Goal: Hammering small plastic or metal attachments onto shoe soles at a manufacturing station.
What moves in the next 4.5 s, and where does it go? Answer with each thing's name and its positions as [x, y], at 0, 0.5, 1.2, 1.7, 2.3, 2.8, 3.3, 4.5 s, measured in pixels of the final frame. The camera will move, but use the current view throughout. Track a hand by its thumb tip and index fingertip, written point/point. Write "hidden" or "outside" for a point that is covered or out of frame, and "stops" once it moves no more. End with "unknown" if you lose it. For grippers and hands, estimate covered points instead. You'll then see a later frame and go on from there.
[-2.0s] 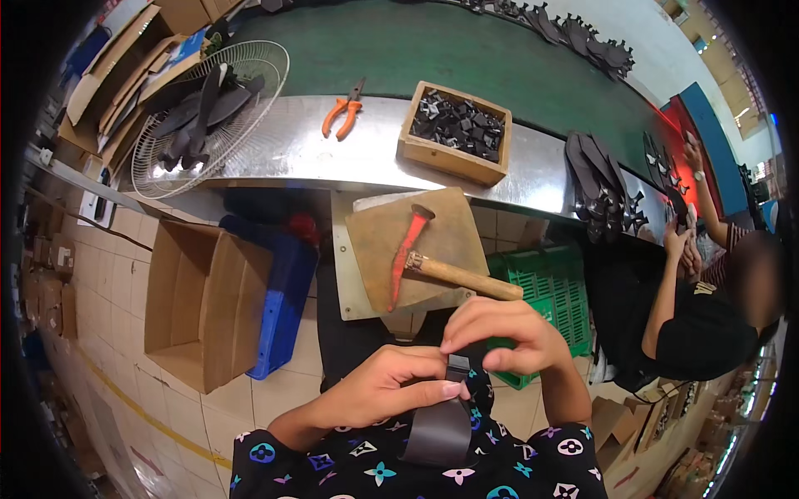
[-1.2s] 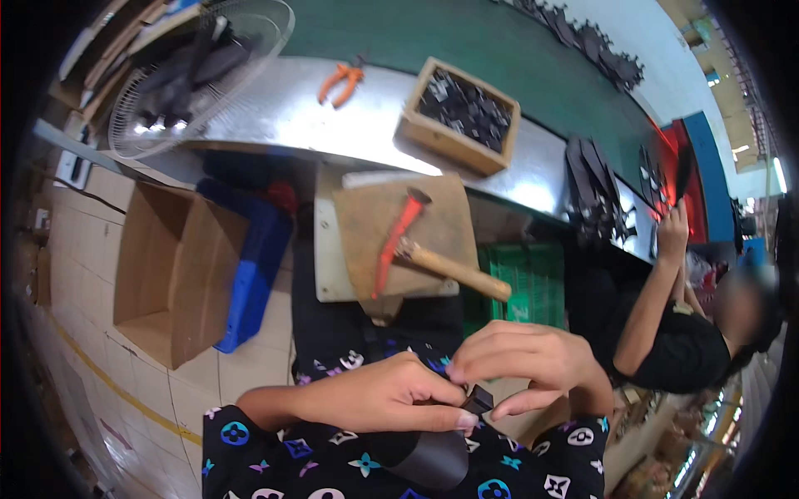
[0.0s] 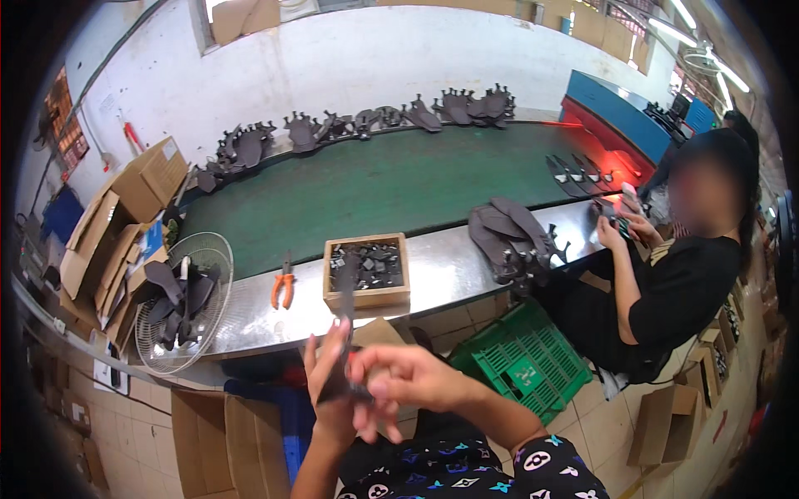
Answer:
red-headed hammer with wooden handle: [413, 384] [437, 384] [487, 385] [460, 348] [443, 373] [401, 322] [376, 332] [404, 367]
dark heeled shoe sole: [341, 356] [357, 379] [362, 388] [362, 388] [362, 388] [360, 384] [382, 399] [378, 404]
small black heel tip: hidden hidden hidden [384, 355] [391, 400] [371, 339] [356, 348] [362, 352]
left hand: [372, 366]/[337, 337] [350, 367]/[331, 345] [365, 266]/[363, 265] [391, 366]/[368, 341] [385, 406]/[360, 367] [349, 338]/[333, 319] [364, 356]/[355, 342] [363, 365]/[353, 336]
right hand: [376, 389]/[356, 385] [463, 403]/[477, 398] [469, 388]/[469, 378] [418, 360]/[410, 333] [399, 407]/[393, 378] [376, 343]/[377, 325] [365, 345]/[364, 333] [375, 389]/[371, 354]

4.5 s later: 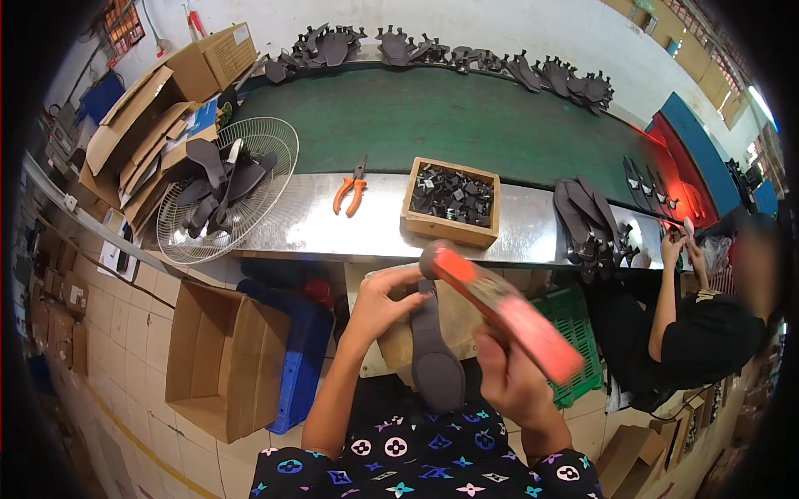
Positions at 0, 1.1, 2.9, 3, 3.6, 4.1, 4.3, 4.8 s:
red-headed hammer with wooden handle: [499, 318] [439, 321] [439, 321] [439, 321] [439, 321] [436, 319] [495, 349] [524, 396]
dark heeled shoe sole: [432, 349] [440, 428] [580, 361] [566, 372] [561, 359] stops
dark heeled shoe sole: hidden hidden hidden hidden [604, 207] [343, 340] [394, 343] [421, 329]
small black heel tip: [426, 287] [436, 381] hidden hidden hidden hidden hidden hidden
left hand: [424, 302]/[421, 266] [434, 403]/[447, 401] [540, 400]/[540, 337] [539, 395]/[539, 336] [472, 335]/[470, 292] [316, 312]/[310, 288] [386, 311]/[361, 274] [437, 198]/[430, 191]
right hand: [459, 335]/[468, 295] [435, 357]/[430, 329] [580, 375]/[565, 374] [584, 364]/[573, 362] [616, 200]/[614, 204] [432, 342]/[450, 295] [493, 364]/[505, 360] [513, 400]/[512, 398]

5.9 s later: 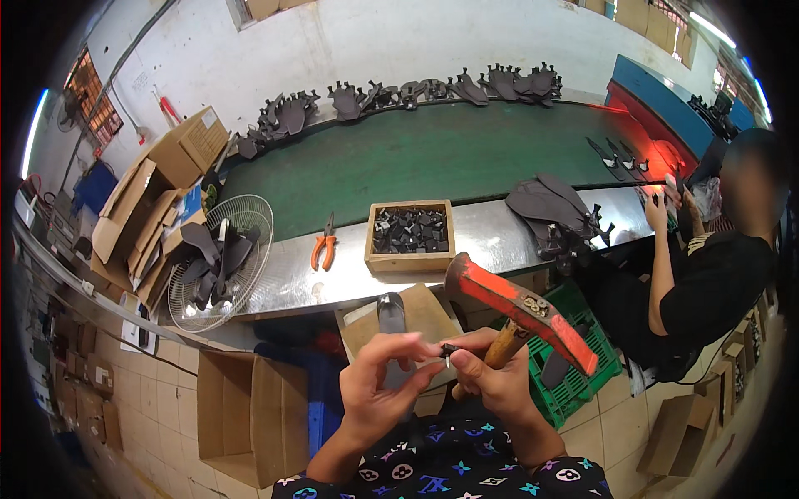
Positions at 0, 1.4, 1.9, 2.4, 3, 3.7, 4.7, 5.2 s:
red-headed hammer with wooden handle: [514, 327] [393, 318] [398, 311] [429, 311] [454, 325] [449, 328] [422, 352] [422, 352]
dark heeled shoe sole: [395, 349] [415, 376] [415, 374] [415, 372] [415, 372] [416, 373] [375, 367] [227, 252]
small black heel tip: [447, 352] hidden hidden [399, 315] [398, 317] [395, 319] hidden hidden
left hand: [434, 365]/[412, 330] [397, 325]/[392, 307] [398, 325]/[393, 309] [399, 323]/[398, 311] [404, 337]/[377, 294] [401, 330]/[392, 313] [313, 331]/[309, 334] [242, 304]/[228, 296]
right hand: [453, 360]/[444, 343] [411, 325]/[402, 311] [413, 320]/[406, 308] [426, 350]/[426, 320] [430, 363]/[426, 315] [440, 358]/[435, 326] [439, 362]/[428, 336] [576, 219]/[586, 215]

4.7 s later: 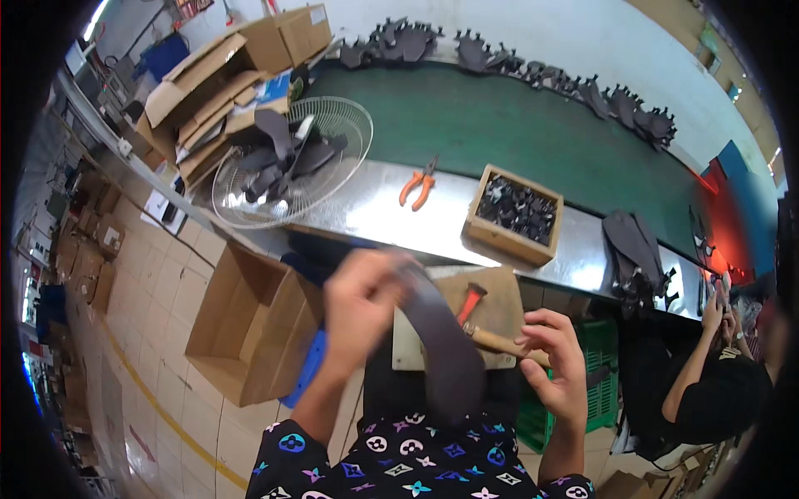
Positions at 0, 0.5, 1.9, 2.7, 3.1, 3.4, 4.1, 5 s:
red-headed hammer with wooden handle: [487, 338] [487, 338] [487, 338] [486, 343] [557, 415] [569, 385] [593, 362] [545, 312]
dark heeled shoe sole: [439, 337] [302, 152] stops
dark heeled shoe sole: hidden hidden [359, 349] [425, 357] [464, 345] [469, 335] stops
small black heel tip: hidden hidden hidden hidden hidden hidden [526, 356] [498, 311]
left hand: [397, 278]/[387, 279] [307, 215]/[292, 199] [396, 291]/[368, 259] [414, 306]/[431, 294] [487, 263]/[488, 235] [507, 219]/[511, 206] [519, 360]/[529, 345] [482, 305]/[473, 290]
right hand: [519, 362]/[521, 331] [657, 273]/[665, 274] [474, 359]/[446, 333] [507, 365]/[524, 353] [543, 402]/[541, 413] [553, 379]/[546, 382] [541, 359]/[534, 339] [503, 323]/[505, 308]

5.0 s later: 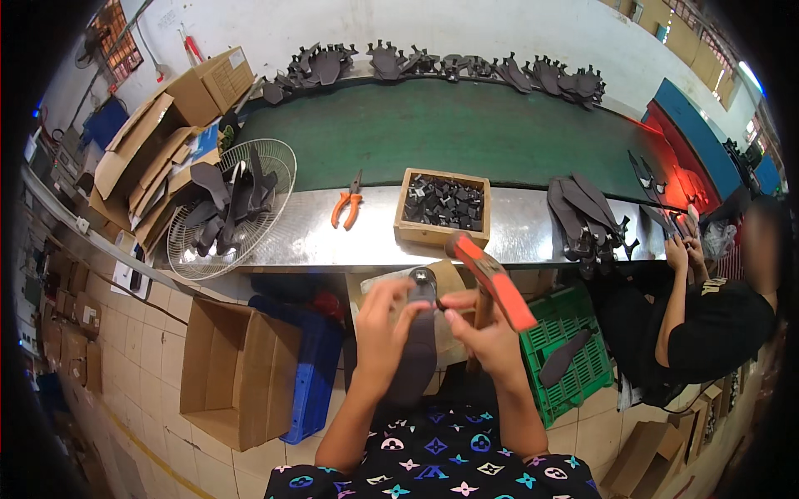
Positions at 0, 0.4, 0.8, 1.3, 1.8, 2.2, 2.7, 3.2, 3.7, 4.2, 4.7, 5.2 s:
red-headed hammer with wooden handle: [487, 294] [435, 265] [431, 285] [424, 296] [451, 296] [463, 311] [468, 295] [439, 328] stops
dark heeled shoe sole: [416, 339] [419, 348] [424, 354] [425, 356] [426, 356] [426, 351] [430, 368] [436, 452] [303, 259] [252, 192] stops
small black heel tip: [439, 304] hidden hidden hidden hidden hidden [421, 331] [446, 395] hidden hidden hidden hidden
left hand: [423, 302]/[411, 290] [422, 294]/[417, 281] [419, 301]/[416, 289] [418, 299]/[417, 285] [421, 300]/[424, 288] [426, 314]/[397, 263] [420, 350]/[423, 342] [441, 417]/[460, 428] [203, 236]/[207, 224] [307, 253]/[301, 236] [422, 285]/[413, 245] [409, 307]/[388, 264]
right hand: [447, 314]/[445, 300] [431, 285]/[437, 276] [435, 299]/[430, 281] [438, 301]/[432, 283] [456, 332]/[459, 305] [460, 332]/[464, 297] [465, 315]/[468, 278] [456, 392]/[429, 392] [453, 333]/[467, 288] [617, 226]/[626, 227] [620, 196]/[621, 206] [447, 340]/[461, 286]

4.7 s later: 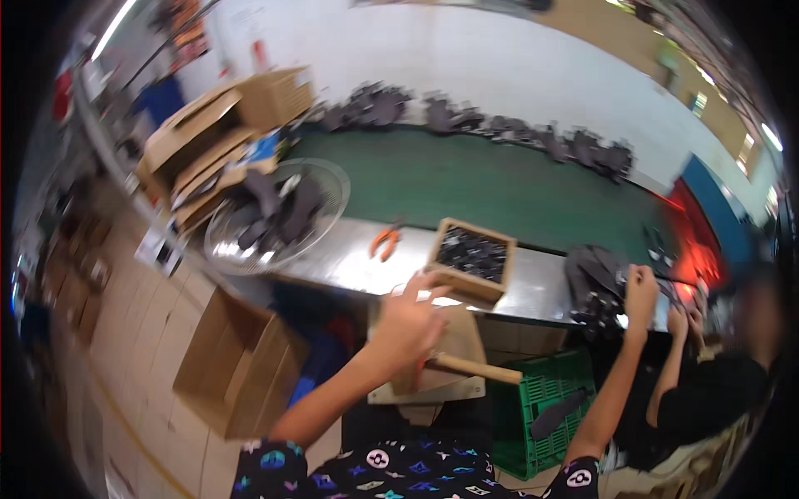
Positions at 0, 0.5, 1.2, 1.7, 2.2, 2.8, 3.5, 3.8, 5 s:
red-headed hammer with wooden handle: [447, 362] [447, 362] [550, 431] [542, 379] [526, 346] [516, 348] hidden hidden [443, 331]
dark heeled shoe sole: hidden [457, 301] [438, 350] [438, 350] [438, 350] [438, 350] [389, 341] [418, 332] [434, 391]
small black heel tip: hidden hidden hidden [468, 252] [469, 340] [459, 348] hidden hidden hidden
left hand: [443, 319]/[442, 283] [432, 331]/[424, 291] [458, 272]/[459, 263] [465, 255]/[465, 248] [463, 346]/[468, 325] [456, 354]/[453, 345] [422, 291]/[428, 276] [416, 313]/[417, 297] [438, 339]/[440, 320]
right hand: [630, 266]/[630, 275] [455, 373]/[476, 327] [532, 431]/[520, 439] [523, 379]/[514, 375] [481, 344]/[480, 332] [464, 353]/[464, 347] [395, 206]/[402, 186] unknown

